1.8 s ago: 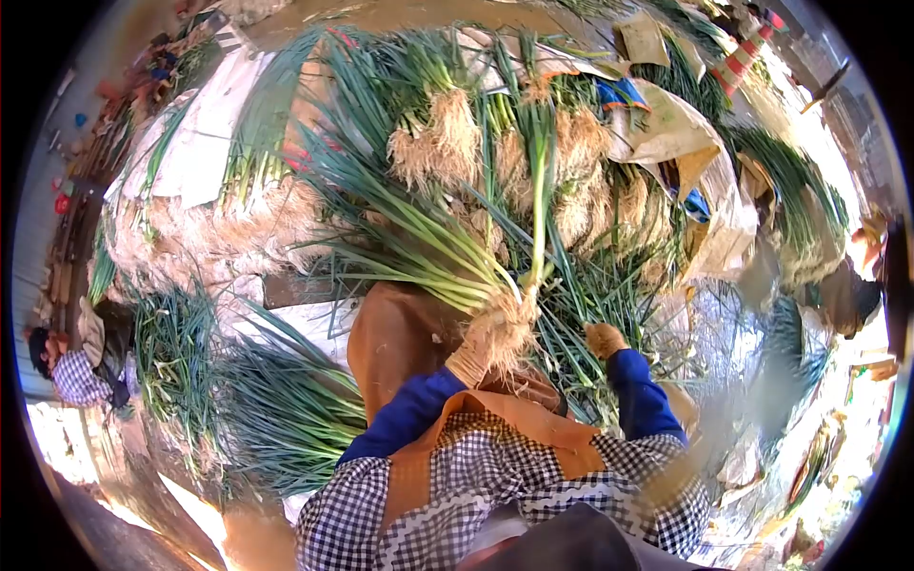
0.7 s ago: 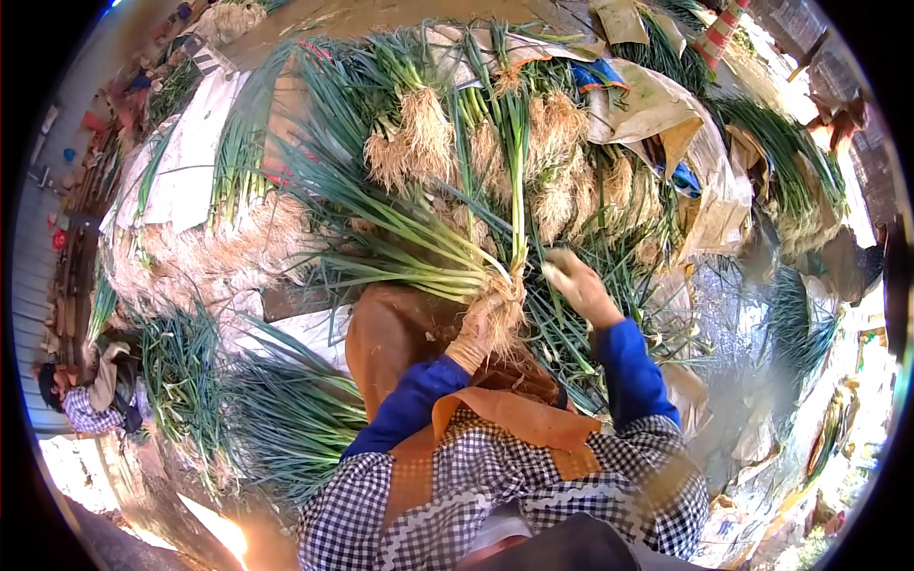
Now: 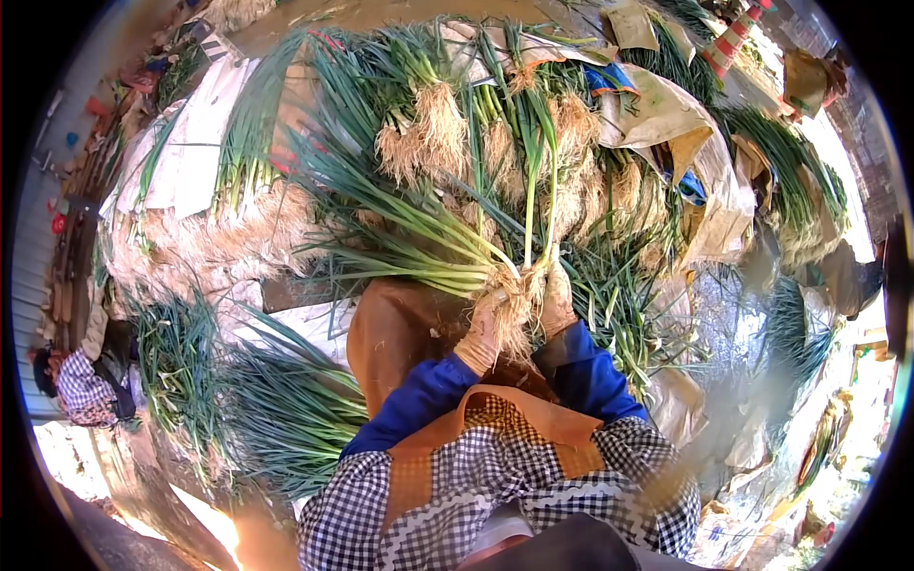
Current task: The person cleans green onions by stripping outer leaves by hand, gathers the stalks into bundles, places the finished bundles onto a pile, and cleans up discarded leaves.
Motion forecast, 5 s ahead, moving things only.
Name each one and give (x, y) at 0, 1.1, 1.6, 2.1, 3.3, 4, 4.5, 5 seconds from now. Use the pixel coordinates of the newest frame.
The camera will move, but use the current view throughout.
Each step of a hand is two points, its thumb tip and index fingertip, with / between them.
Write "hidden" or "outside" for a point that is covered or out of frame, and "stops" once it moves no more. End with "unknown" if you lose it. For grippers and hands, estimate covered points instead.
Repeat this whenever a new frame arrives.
bunch of green onions with roots: (457, 251) (440, 254) (433, 240) (433, 242) (440, 246) (405, 239) (326, 242) (120, 303)
left hand: (502, 293)/(517, 279) (496, 295)/(511, 289) (465, 278)/(499, 260) (472, 287)/(494, 276) (479, 290)/(493, 281) (465, 272)/(495, 267) (108, 57)/outside unknown
right hand: (553, 257)/(534, 263) (511, 256)/(512, 260) (516, 334)/(517, 331) (503, 277)/(496, 274) (506, 314)/(519, 320) (531, 320)/(517, 325) (494, 240)/(487, 238) (288, 293)/(265, 286)

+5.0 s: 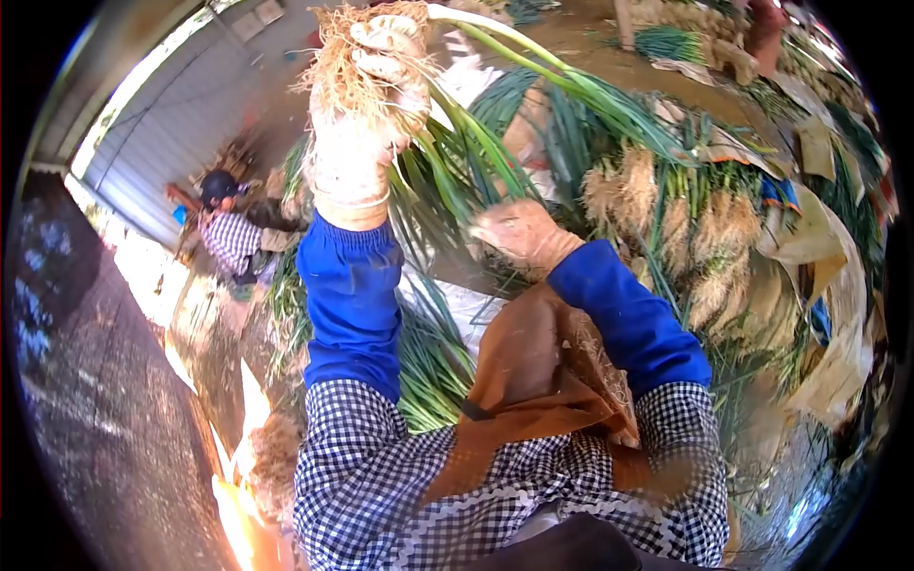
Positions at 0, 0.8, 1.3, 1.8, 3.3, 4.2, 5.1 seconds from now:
bunch of green onions with roots: (443, 136) (283, 238) (244, 302) (399, 380) hidden hidden hidden
bunch of green onions with roots: (614, 131) (614, 131) (614, 131) (614, 131) (637, 145) (692, 270) (690, 260)
left hand: (336, 35)/(354, 23) (290, 199)/(289, 186) (242, 294)/(250, 282) (446, 396)/(455, 387) (502, 323)/(500, 313) (670, 328)/(678, 330) (667, 335)/(672, 327)
right hand: (493, 235)/(479, 222) (355, 239)/(334, 223) (615, 252)/(611, 262) (615, 297)/(617, 300) (689, 182)/(688, 174) (710, 287)/(703, 289) (691, 267)/(697, 278)

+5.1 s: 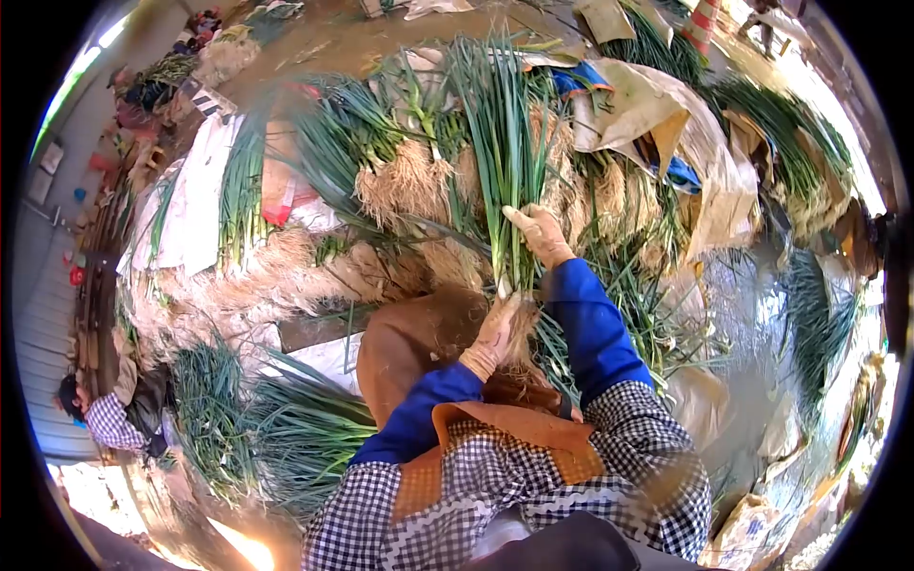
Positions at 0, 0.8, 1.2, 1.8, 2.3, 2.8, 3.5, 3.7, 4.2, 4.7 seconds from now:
bunch of green onions with roots: (508, 193) (515, 197) (512, 204) (499, 189) (494, 204) (493, 213) (480, 205) (489, 207) (474, 205) (476, 206)
left hand: (518, 296)/(520, 281) (512, 291)/(514, 277) (514, 299)/(509, 280) (499, 293)/(504, 283) (483, 288)/(494, 279) (507, 302)/(513, 294) (484, 287)/(495, 284) (501, 294)/(512, 292) (488, 288)/(489, 281) (486, 292)/(493, 287)
right hand: (505, 216)/(520, 220) (551, 258)/(559, 250) (524, 301)/(524, 317) (497, 235)/(503, 222) (568, 324)/(564, 316) (527, 272)/(538, 278) (566, 358)/(566, 350) (539, 268)/(535, 264) (560, 329)/(560, 337) (500, 275)/(503, 276)

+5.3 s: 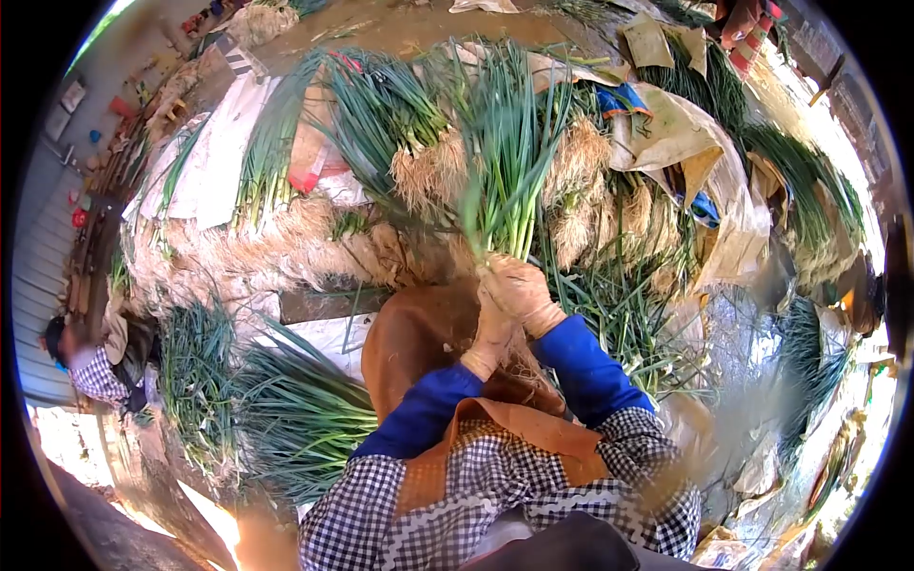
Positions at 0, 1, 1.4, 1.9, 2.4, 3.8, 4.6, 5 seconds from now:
bunch of green onions with roots: (507, 193) (476, 210) (478, 212) (468, 215) (474, 215) (474, 214) (490, 218) (484, 223)
left hand: (514, 291)/(507, 268) (495, 289)/(504, 288) (494, 288)/(501, 281) (484, 295)/(488, 287) (496, 297)/(496, 289) (486, 278)/(499, 278) (510, 302)/(508, 285) (500, 305)/(507, 291)
right hand: (487, 268)/(490, 259) (514, 264)/(522, 279) (578, 297)/(586, 289) (615, 266)/(608, 272) (497, 267)/(497, 267) (595, 327)/(604, 332) (514, 294)/(534, 288) (559, 357)/(551, 352)

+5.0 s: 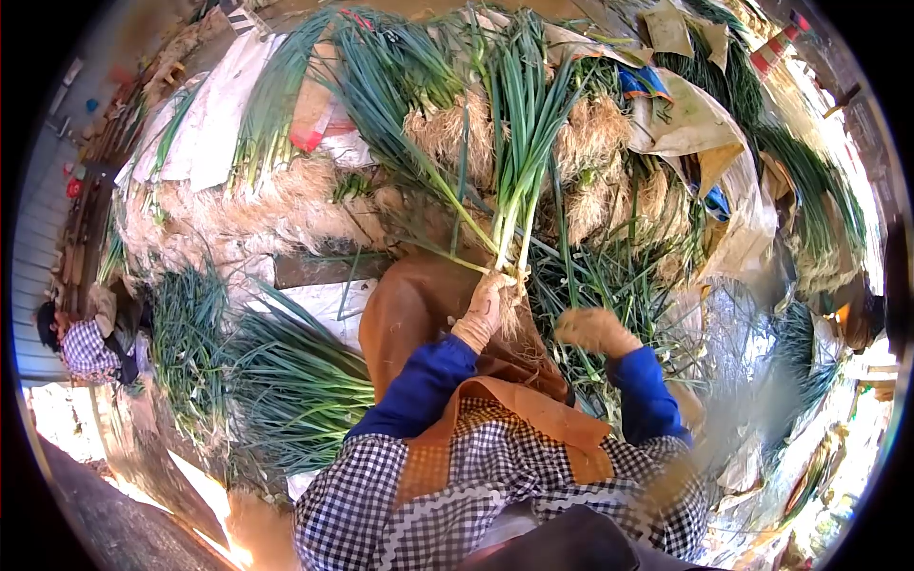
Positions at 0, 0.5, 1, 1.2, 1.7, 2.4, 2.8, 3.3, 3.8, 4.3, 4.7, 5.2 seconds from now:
bunch of green onions with roots: (497, 193) (496, 189) (499, 195) (518, 181) (495, 180) (465, 168) (463, 183) (468, 186) (466, 184) (460, 182) (466, 183) (343, 93)
left hand: (509, 280)/(516, 265) (509, 287)/(506, 255) (499, 281)/(513, 267) (508, 273)/(522, 272) (490, 261)/(490, 273) (477, 259)/(499, 263) (491, 275)/(502, 279) (491, 275)/(501, 279) (503, 277)/(509, 266) (505, 285)/(502, 260) (497, 283)/(509, 281) (362, 175)/(407, 147)
right hand: (565, 337)/(557, 331) (519, 262)/(521, 239) (581, 300)/(584, 296) (517, 238)/(503, 233) (578, 328)/(562, 334) (554, 207)/(538, 207) (518, 202)/(514, 209) (517, 216)/(504, 215) (567, 281)/(566, 276) (562, 302)/(568, 289) (497, 266)/(493, 274) (549, 116)/(556, 114)

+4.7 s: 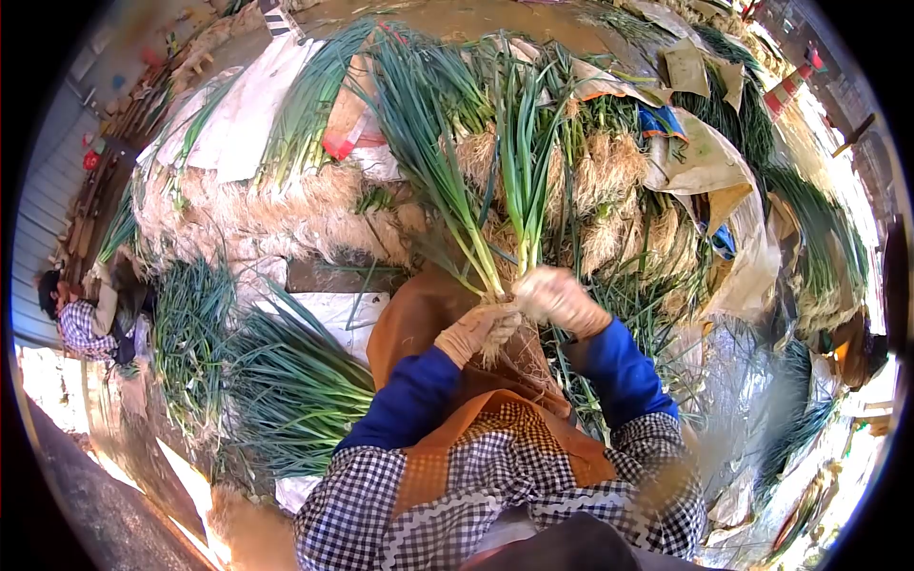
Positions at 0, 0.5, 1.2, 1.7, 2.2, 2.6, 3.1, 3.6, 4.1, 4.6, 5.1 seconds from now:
bunch of green onions with roots: (493, 207) (403, 106) (457, 227) (449, 230) (446, 226) (447, 221) (471, 239) (461, 233) stops
single green onion stalk: hidden (575, 143) (550, 207) (531, 215) (545, 216) hidden hidden hidden hidden hidden hidden
green onion stalks: hidden hidden hidden hidden hidden (596, 145) (572, 224) (566, 217) (561, 219) (566, 222) (560, 213)
left hand: (514, 305)/(525, 304) (413, 185)/(456, 165) (542, 304)/(545, 302) (524, 294)/(528, 290) (518, 299)/(516, 285) (528, 297)/(528, 284) (554, 325)/(555, 308) (544, 312)/(546, 301) (540, 313)/(551, 309) (540, 311)/(547, 309) (522, 300)/(533, 304)
right hand: (522, 286)/(516, 294) (574, 150)/(580, 148) (558, 259)/(539, 259) (592, 319)/(586, 329) (565, 310)/(577, 307) (578, 164)/(595, 158) (573, 295)/(575, 296) (594, 360)/(593, 376) (554, 248)/(540, 255) (575, 319)/(576, 316) (547, 298)/(543, 307)

